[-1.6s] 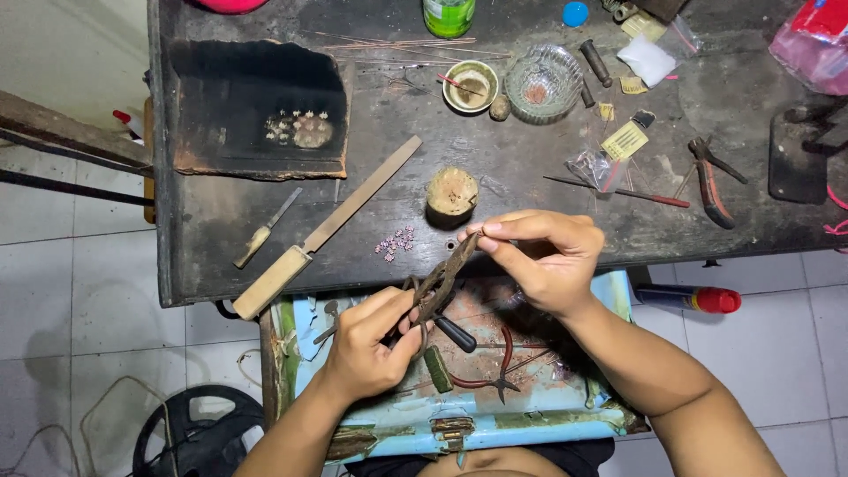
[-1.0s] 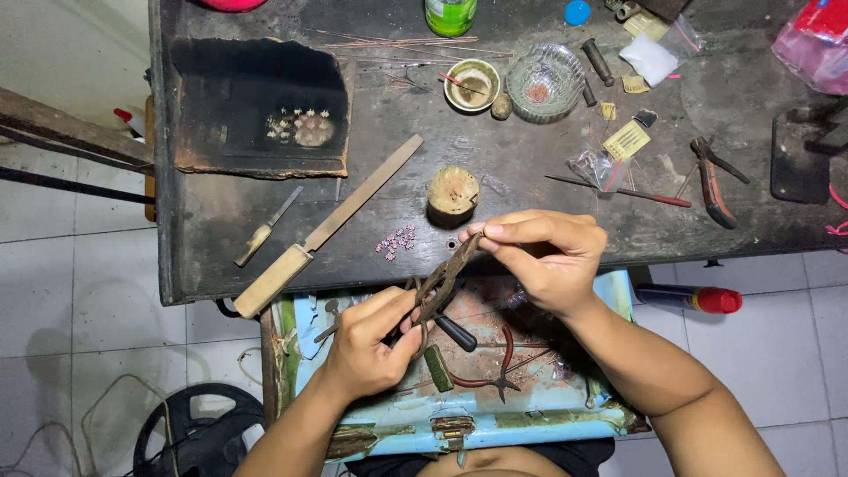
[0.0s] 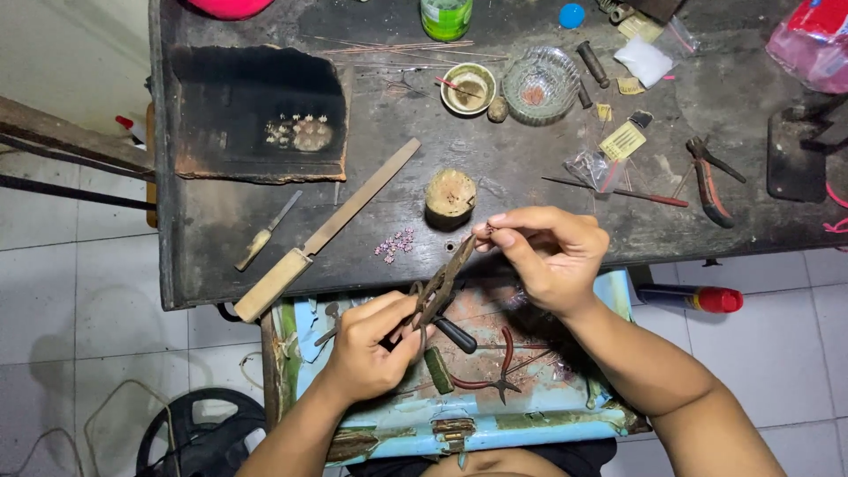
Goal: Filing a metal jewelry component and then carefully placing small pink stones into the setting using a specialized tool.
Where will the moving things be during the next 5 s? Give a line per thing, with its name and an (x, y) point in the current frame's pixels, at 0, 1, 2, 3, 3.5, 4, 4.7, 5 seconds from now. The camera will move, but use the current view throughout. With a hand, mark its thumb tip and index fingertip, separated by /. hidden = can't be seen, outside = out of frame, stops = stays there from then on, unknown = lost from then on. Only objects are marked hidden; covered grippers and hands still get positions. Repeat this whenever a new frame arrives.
rusty metal snips: (443, 280) (436, 279) (362, 269) (439, 270) (458, 273) stops
left hand: (429, 327)/(433, 311) (425, 322)/(424, 317) (384, 296)/(383, 282) (418, 321)/(421, 306) (417, 324)/(421, 315) (418, 324)/(419, 323) (422, 328)/(433, 316) (426, 326)/(430, 320)
right hand: (495, 228)/(495, 224) (503, 233)/(525, 218) (493, 221)/(490, 215) (483, 249)/(489, 236) (497, 239)/(500, 234) stops

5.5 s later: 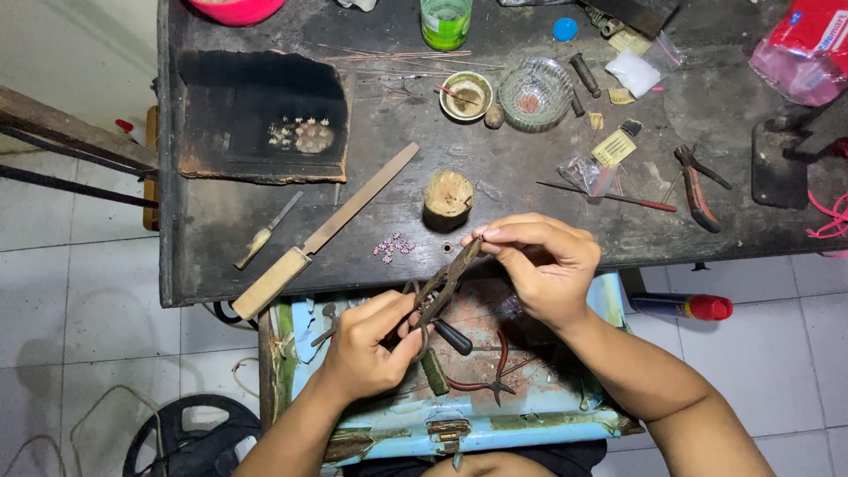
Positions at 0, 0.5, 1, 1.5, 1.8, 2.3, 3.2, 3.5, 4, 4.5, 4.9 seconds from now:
rusty metal snips: (449, 276) (451, 277) (452, 277) (455, 276) (455, 278) (456, 280) (454, 282) (454, 283) (454, 282) (451, 288) (459, 298)
small metal jewelry setting: (480, 238) (485, 238) (494, 233) (492, 242) (490, 244) (489, 247) (492, 245) (490, 247) (489, 250) (492, 254) (495, 256)
left hand: (420, 325)/(421, 319) (419, 328)/(430, 312) (422, 327)/(425, 321) (421, 328)/(419, 324) (416, 328)/(418, 325) (415, 330)/(419, 323) (420, 332)/(429, 324) (427, 331)/(420, 332) (420, 330)/(420, 326) (420, 334)/(429, 330) (429, 345)/(434, 338)
right hand: (490, 234)/(489, 239) (497, 233)/(492, 240) (497, 237)/(505, 232) (495, 244)/(502, 240) (489, 246)/(499, 246) (491, 247)/(496, 247) (493, 249)/(505, 252) (490, 251)/(502, 254) (487, 252)/(499, 257) (490, 255)/(505, 260) (500, 256)/(496, 247)

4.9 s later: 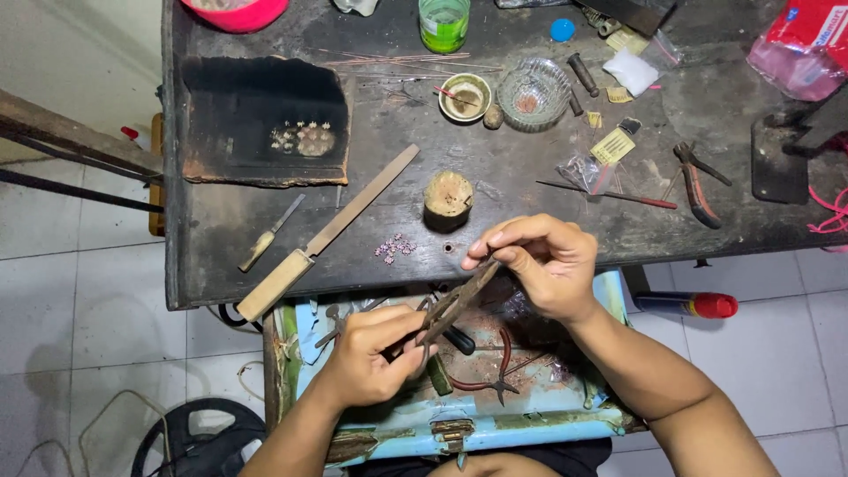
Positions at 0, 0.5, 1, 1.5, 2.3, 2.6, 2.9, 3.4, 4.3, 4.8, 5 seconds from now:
rusty metal snips: (460, 295) (436, 289) (445, 284) (451, 278) (452, 279) (452, 278) (451, 279) (451, 278) (450, 277) (449, 277) (441, 275)
small metal jewelry setting: (494, 253) (496, 246) (490, 247) (489, 239) stops
left hand: (430, 342)/(435, 335) (424, 337)/(423, 322) (424, 331)/(422, 326) (424, 326)/(410, 339) (416, 326)/(415, 325) (415, 326)/(417, 321) (414, 325)/(418, 319) (412, 324)/(420, 318) (412, 325)/(418, 325) (418, 322)/(427, 315) (424, 320)/(431, 306)
right hand: (499, 253)/(495, 245) (500, 247)/(495, 223) (496, 248)/(497, 241) (491, 243)/(494, 234) (489, 246)/(495, 241) (487, 244)/(493, 242) (487, 245)/(491, 241) (486, 244)/(490, 241) (487, 243)/(490, 240) (489, 241)/(492, 236) (491, 240)/(494, 232)

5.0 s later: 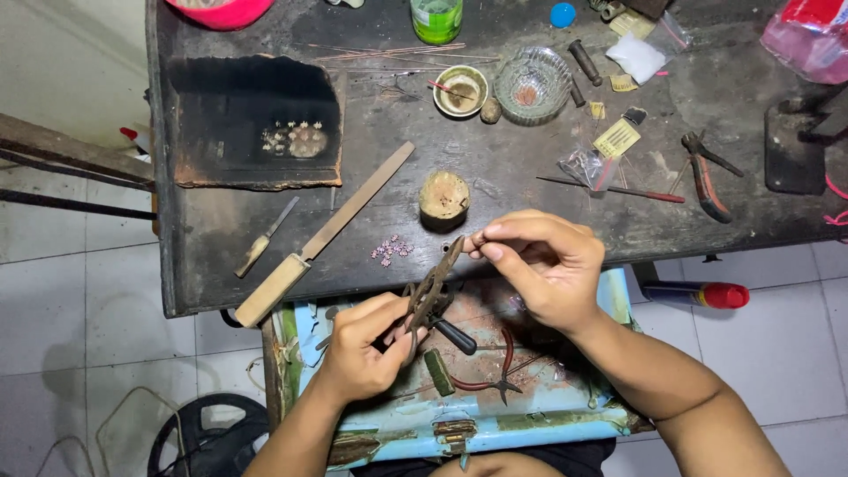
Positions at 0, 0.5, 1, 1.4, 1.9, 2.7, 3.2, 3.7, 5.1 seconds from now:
rusty metal snips: (436, 280) (442, 282) (440, 282) (448, 282) (449, 283) (429, 281) (408, 277) (372, 265) (444, 263)
small metal jewelry setting: (481, 240) (493, 240) (489, 240) (487, 244) (488, 248) (496, 222) (482, 228) (494, 231) hidden
left hand: (419, 327)/(426, 311) (419, 331)/(417, 327) (419, 330)/(415, 324) (416, 334)/(415, 329) (413, 334)/(417, 325) (410, 328)/(409, 316) (405, 323)/(401, 305) (384, 296)/(384, 284) (423, 321)/(423, 308)
right hand: (484, 244)/(488, 237) (499, 244)/(504, 223) (498, 242)/(493, 222) (497, 242)/(495, 226) (499, 243)/(486, 236) (501, 227)/(493, 215) (489, 227)/(484, 228) (508, 221)/(494, 203) (477, 238)/(477, 226)

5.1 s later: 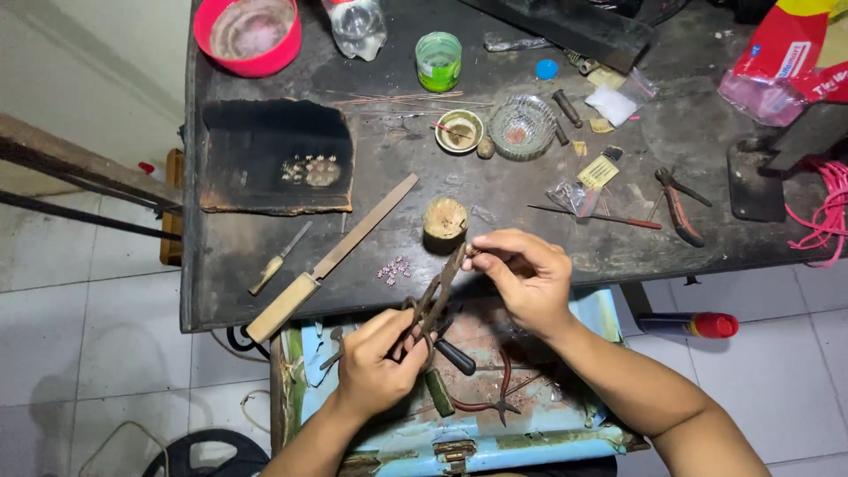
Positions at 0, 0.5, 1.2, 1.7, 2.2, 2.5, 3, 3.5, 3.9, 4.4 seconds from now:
rusty metal snips: (445, 280) (454, 291) (453, 289) (454, 294) (453, 299) (454, 297) (455, 300) (455, 301) (459, 296) (456, 294)
small metal jewelry setting: (473, 250) (485, 247) (478, 252) (483, 258) (487, 259) (486, 260) (487, 265) (487, 266) (489, 260) (491, 255)
left hand: (426, 333)/(426, 322) (436, 340)/(435, 330) (426, 340)/(428, 330) (429, 340)/(429, 338) (431, 346)/(435, 340) (430, 345)/(422, 352) (427, 348)/(424, 346) (433, 347)/(435, 342) (435, 346)/(431, 344) (423, 347)/(425, 334)
right hand: (475, 255)/(476, 245) (484, 256)/(490, 240) (481, 255)/(484, 248) (484, 263)/(495, 264) (486, 264)/(502, 266) (487, 264)/(498, 266) (486, 268)/(499, 272) (485, 269)/(499, 273) (493, 265)/(499, 260) (493, 259)/(500, 250)

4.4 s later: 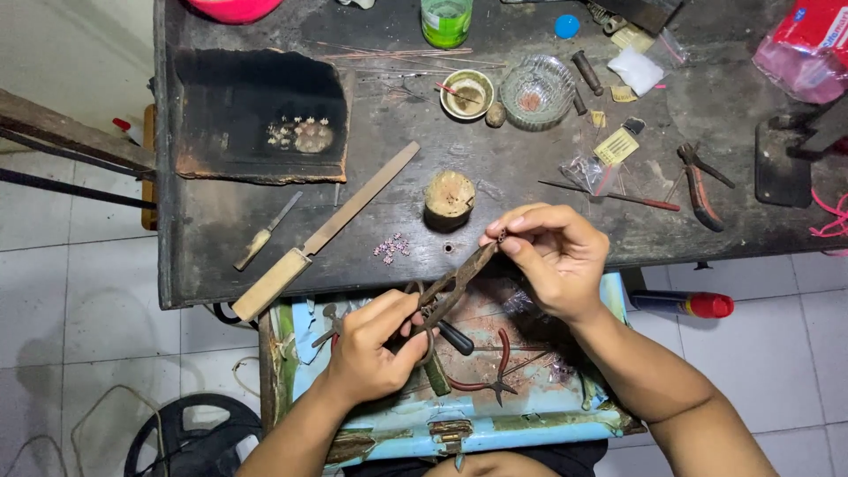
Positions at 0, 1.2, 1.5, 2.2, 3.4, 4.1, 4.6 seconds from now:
rusty metal snips: (461, 276) (459, 277) (459, 281) (461, 280) (458, 282) (456, 292) (434, 279)
right hand: (504, 240)/(513, 231) (492, 248)/(508, 248) (495, 253)/(516, 257) (497, 250)/(514, 255) (493, 249)/(513, 256) (500, 254)/(504, 246) (497, 253)/(494, 244)

